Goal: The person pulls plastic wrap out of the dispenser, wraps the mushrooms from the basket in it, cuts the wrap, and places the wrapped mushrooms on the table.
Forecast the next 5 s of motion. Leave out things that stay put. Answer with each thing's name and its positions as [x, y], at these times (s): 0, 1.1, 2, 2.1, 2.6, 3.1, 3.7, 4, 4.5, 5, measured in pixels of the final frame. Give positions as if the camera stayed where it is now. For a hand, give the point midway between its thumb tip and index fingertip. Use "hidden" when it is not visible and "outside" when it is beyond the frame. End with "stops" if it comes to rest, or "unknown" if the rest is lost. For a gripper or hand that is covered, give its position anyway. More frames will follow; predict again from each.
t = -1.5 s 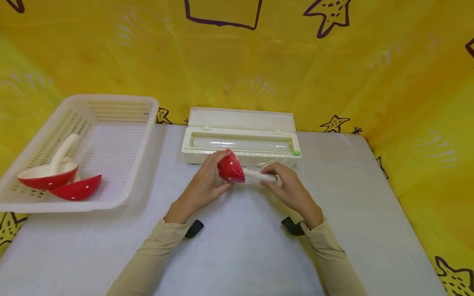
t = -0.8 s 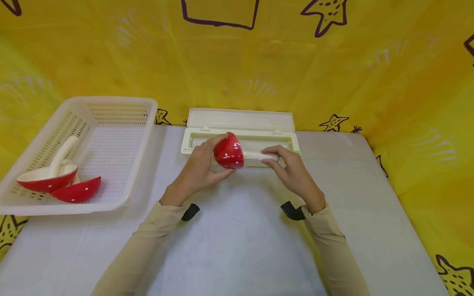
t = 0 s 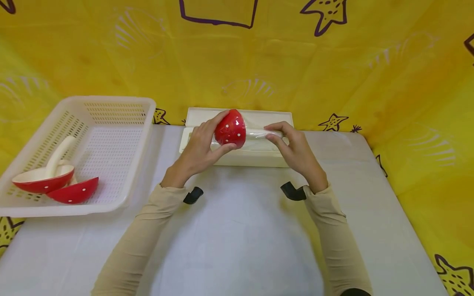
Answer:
red toy mushroom with white stem: [238, 131] [238, 123] [239, 154] [240, 159] [238, 173] [240, 177] stops
clear plastic wrap sheet: [248, 138] [249, 134] [248, 155] [248, 159] [246, 174] stops
left hand: [230, 130] [228, 123] [230, 151] [231, 155] [231, 169] [229, 170] [229, 173] [220, 176] [217, 186] [218, 178]
right hand: [265, 133] [270, 126] [268, 158] [266, 163] [259, 177] [257, 182] [256, 187] [257, 186] [257, 186] [269, 175]

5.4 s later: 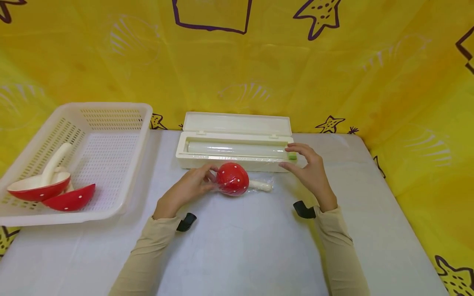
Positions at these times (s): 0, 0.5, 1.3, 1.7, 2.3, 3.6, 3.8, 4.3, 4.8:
green cutter slider: [293, 157] [293, 157] [293, 157] [293, 157] [293, 157] [290, 157] [287, 157] [276, 157] [269, 157]
left hand: [214, 181] [214, 181] [230, 173] [248, 163] [273, 160] [289, 158] [285, 158] [274, 158] [267, 157]

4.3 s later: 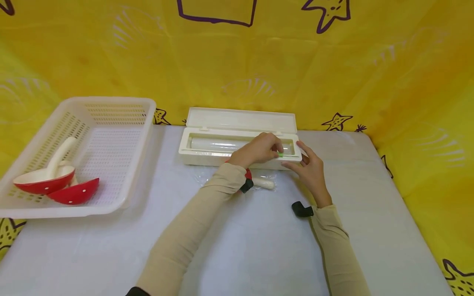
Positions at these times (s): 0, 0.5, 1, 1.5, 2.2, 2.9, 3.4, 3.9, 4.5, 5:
green cutter slider: [281, 155] [274, 154] [263, 154] [251, 153] [244, 153] [214, 151] [193, 150] [184, 149] stops
clear plastic wrap sheet: [261, 178] [261, 178] [261, 178] [261, 178] [261, 178] [261, 178] [261, 178] [261, 178] [234, 176] [233, 177]
left hand: [278, 155] [271, 155] [260, 154] [247, 153] [240, 153] [210, 151] [189, 150] [178, 149] [193, 157] [201, 166]
right hand: [289, 152] [290, 152] [290, 152] [290, 152] [290, 152] [289, 152] [289, 152] [289, 152] [282, 160] [282, 167]

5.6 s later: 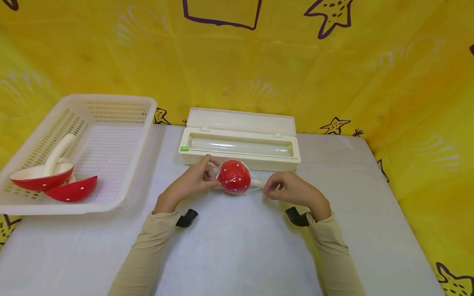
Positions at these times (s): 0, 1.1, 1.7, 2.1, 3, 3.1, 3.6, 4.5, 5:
red toy mushroom with white stem: [239, 178] [235, 199] [236, 189] [234, 196] [247, 194] [247, 194] [261, 197] [315, 185] [330, 183]
clear plastic wrap sheet: [239, 178] [231, 198] [233, 188] [231, 196] [244, 195] [245, 195] [257, 198] [310, 183] [326, 184]
left hand: [216, 178] [223, 185] [219, 184] [221, 190] [227, 188] [228, 190] [234, 197] [215, 168] [208, 161]
right hand: [265, 197] [250, 196] [252, 196] [249, 201] [261, 191] [262, 192] [275, 193] [328, 184] [341, 170]

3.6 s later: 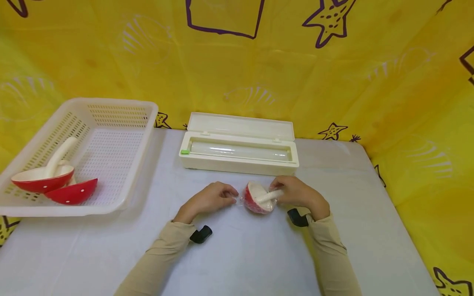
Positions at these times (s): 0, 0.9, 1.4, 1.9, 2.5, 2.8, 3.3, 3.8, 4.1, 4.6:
red toy mushroom with white stem: [260, 199] [313, 188] [330, 186] stops
clear plastic wrap sheet: [256, 200] [308, 186] [324, 186] stops
left hand: [233, 201] [215, 171] [208, 165] [207, 158] [208, 153] [206, 156] [206, 158] [207, 152] [206, 151] [205, 148]
right hand: [274, 197] [326, 188] [339, 174] [303, 166] [269, 162] [266, 163] [267, 159] [266, 157] [267, 157] [271, 152]

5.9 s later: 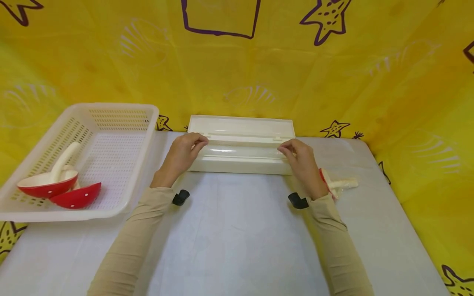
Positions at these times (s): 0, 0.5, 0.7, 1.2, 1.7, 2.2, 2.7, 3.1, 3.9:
clear plastic wrap sheet: [243, 149] [244, 144] [243, 142] [245, 138] [248, 134] [248, 129] [248, 124] [249, 119] hidden
left hand: [203, 142] [201, 134] [200, 132] [201, 126] [202, 119] [202, 113] [202, 105] [200, 95] unknown
right hand: [278, 149] [282, 141] [283, 139] [287, 134] [289, 125] [291, 117] [294, 110] [298, 101] unknown

